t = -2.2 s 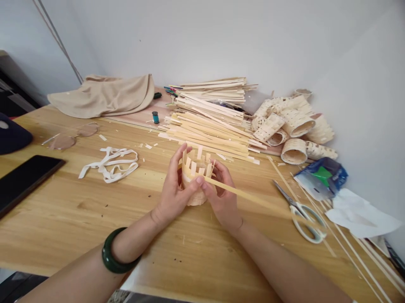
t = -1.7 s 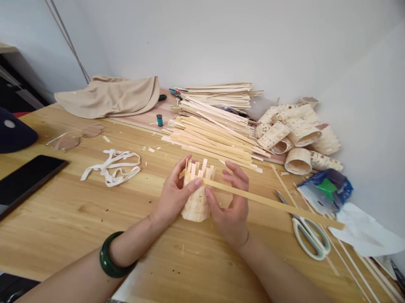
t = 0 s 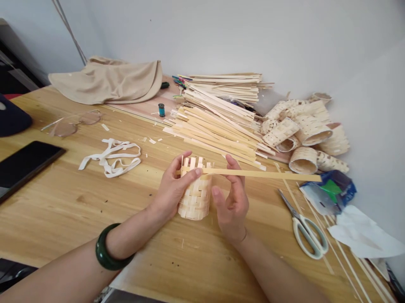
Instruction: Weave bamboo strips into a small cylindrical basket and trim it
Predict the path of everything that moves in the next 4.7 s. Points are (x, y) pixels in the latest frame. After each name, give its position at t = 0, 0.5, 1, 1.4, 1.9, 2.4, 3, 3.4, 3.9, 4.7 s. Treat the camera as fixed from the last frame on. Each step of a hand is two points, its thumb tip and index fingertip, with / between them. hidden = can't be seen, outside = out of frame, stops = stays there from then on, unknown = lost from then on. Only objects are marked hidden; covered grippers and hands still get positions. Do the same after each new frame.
small woven bamboo basket: (196, 192) (194, 193) (200, 189) (209, 183) (210, 182) (209, 184) (207, 181) (202, 188) (196, 193) (202, 213)
long flat bamboo weaving strip: (258, 174) (227, 180) (223, 175) (238, 173) (244, 177) (248, 180) (252, 181) (251, 192) (251, 196) (286, 228)
left hand: (204, 167)/(192, 153) (199, 169)/(189, 150) (211, 181)/(190, 143) (216, 191)/(209, 159) (213, 189)/(206, 159) (212, 188)/(212, 164) (210, 184)/(194, 147) (210, 176)/(199, 155) (202, 174)/(198, 159) (210, 183)/(213, 177)
right hand: (216, 185)/(217, 175) (217, 176)/(210, 172) (224, 170)/(208, 164) (236, 167)/(226, 163) (233, 169)/(227, 171) (231, 171)/(227, 170) (230, 172)/(225, 168) (214, 183)/(211, 182) (211, 185)/(208, 169) (212, 195)/(217, 201)

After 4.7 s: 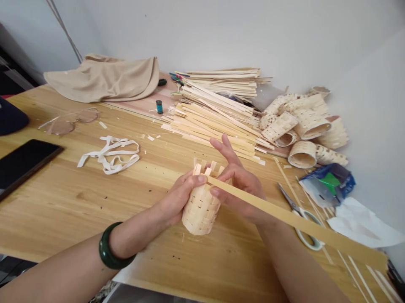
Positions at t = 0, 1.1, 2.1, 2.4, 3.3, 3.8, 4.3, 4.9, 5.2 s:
small woven bamboo basket: (201, 205) (192, 182) (197, 187) (200, 186) (202, 186) (199, 182) (200, 193) (197, 199) (197, 203)
long flat bamboo weaving strip: (285, 216) (237, 165) (228, 173) (236, 175) (237, 175) (244, 181) (241, 182) (245, 196) (241, 187)
left hand: (209, 176)/(212, 171) (202, 165)/(195, 156) (205, 169)/(205, 161) (204, 168)/(188, 146) (212, 186)/(207, 168) (210, 181)/(209, 157) (209, 176)/(207, 166) (208, 173)/(204, 178) (208, 172)/(202, 179)
right hand: (211, 186)/(216, 193) (213, 185)/(209, 174) (220, 168)/(214, 168) (224, 167)/(218, 170) (226, 166)/(220, 169) (225, 173)/(215, 173) (216, 177)/(212, 175) (208, 180)/(206, 176) (205, 182)/(204, 177)

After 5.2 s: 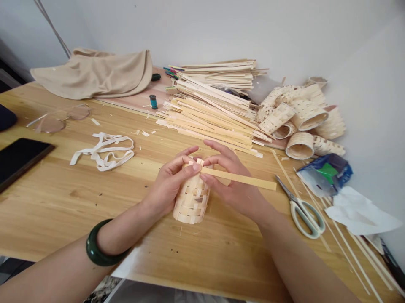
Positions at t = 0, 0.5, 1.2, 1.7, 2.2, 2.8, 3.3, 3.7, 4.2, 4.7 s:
small woven bamboo basket: (192, 195) (190, 187) (191, 194) (191, 194) (200, 191) (200, 198) (201, 197) (200, 199) (202, 198) (196, 188)
long flat bamboo weaving strip: (237, 178) (225, 171) (224, 176) (224, 174) (230, 160) (233, 167) (226, 157) (225, 157) (221, 155) (226, 153)
left hand: (203, 163)/(198, 171) (194, 158)/(194, 164) (195, 160)/(193, 167) (203, 166)/(201, 174) (204, 167)/(202, 167) (204, 171)/(197, 171) (201, 167)/(193, 174) (198, 168)/(191, 172) (198, 168)/(190, 173) (197, 162)/(191, 166)
right hand: (201, 174)/(199, 169) (204, 165)/(204, 148) (202, 170)/(203, 164) (202, 171)/(201, 161) (210, 166)/(209, 161) (200, 176)/(206, 178) (200, 174)/(196, 170) (198, 176)/(195, 172) (199, 176)/(201, 180) (215, 162)/(212, 158)

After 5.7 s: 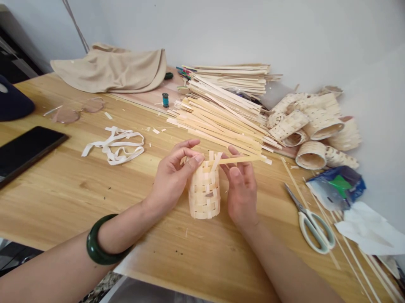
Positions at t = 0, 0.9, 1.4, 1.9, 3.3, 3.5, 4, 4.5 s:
long flat bamboo weaving strip: (239, 159) (242, 171) (243, 174) (242, 172) (239, 163) (245, 166) (248, 172) (245, 175)
left hand: (203, 156)/(202, 164) (211, 167)/(213, 157) (213, 164)/(211, 154) (211, 159)/(212, 153) (214, 164)/(193, 141) (216, 164)/(197, 142) (213, 163)/(204, 145) (209, 161)/(203, 148)
right hand: (230, 167)/(230, 154) (234, 173)/(227, 173) (230, 175)/(236, 157) (225, 175)/(229, 163) (211, 181)/(215, 158) (216, 179)/(219, 162) (227, 175)/(220, 167) (226, 175)/(218, 171)

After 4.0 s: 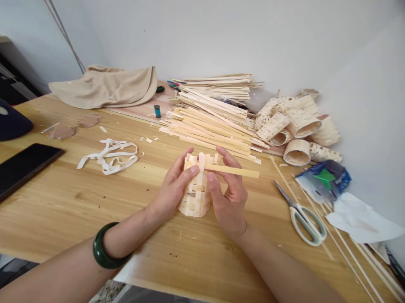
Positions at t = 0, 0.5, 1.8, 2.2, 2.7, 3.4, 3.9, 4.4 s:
small woven bamboo basket: (197, 187) (196, 188) (196, 189) (192, 184) (190, 184) (195, 189) (195, 198) (194, 196)
long flat bamboo weaving strip: (232, 170) (229, 173) (232, 172) (233, 176) (227, 173) (237, 205) (239, 213) (238, 204)
left hand: (199, 164)/(193, 150) (196, 163)/(193, 152) (199, 167)/(188, 155) (200, 169)/(184, 153) (199, 167)/(180, 152) (204, 179)/(193, 152) (205, 177)/(202, 157) (204, 177)/(198, 154)
right hand: (212, 174)/(205, 167) (211, 174)/(203, 171) (208, 169)/(203, 177) (206, 172)/(204, 168) (206, 175)/(200, 167) (207, 187)/(203, 186) (213, 184)/(206, 189) (201, 183)/(205, 180)

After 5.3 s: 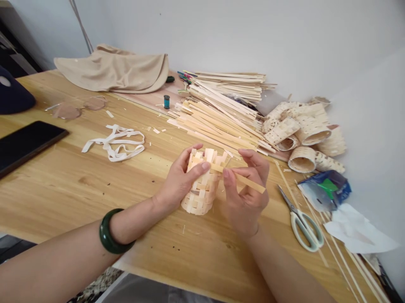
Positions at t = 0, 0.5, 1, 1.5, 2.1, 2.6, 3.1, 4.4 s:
small woven bamboo basket: (202, 184) (201, 175) (212, 175) (212, 179) (213, 177) (205, 182) (207, 198) (208, 199)
long flat bamboo weaving strip: (237, 177) (234, 170) (248, 160) (249, 163) (242, 170) (237, 174) (240, 177) (228, 164)
left hand: (211, 159)/(202, 145) (208, 158)/(199, 138) (219, 177)/(213, 150) (219, 181)/(211, 156) (216, 166)/(208, 148) (215, 162)/(215, 161) (219, 164)/(223, 179) (217, 164)/(223, 168)
right hand: (228, 169)/(226, 175) (214, 170)/(221, 148) (224, 163)/(228, 147) (225, 166)/(233, 144) (217, 170)/(232, 145) (218, 169)/(228, 155) (218, 175)/(225, 179) (213, 175)/(216, 178)

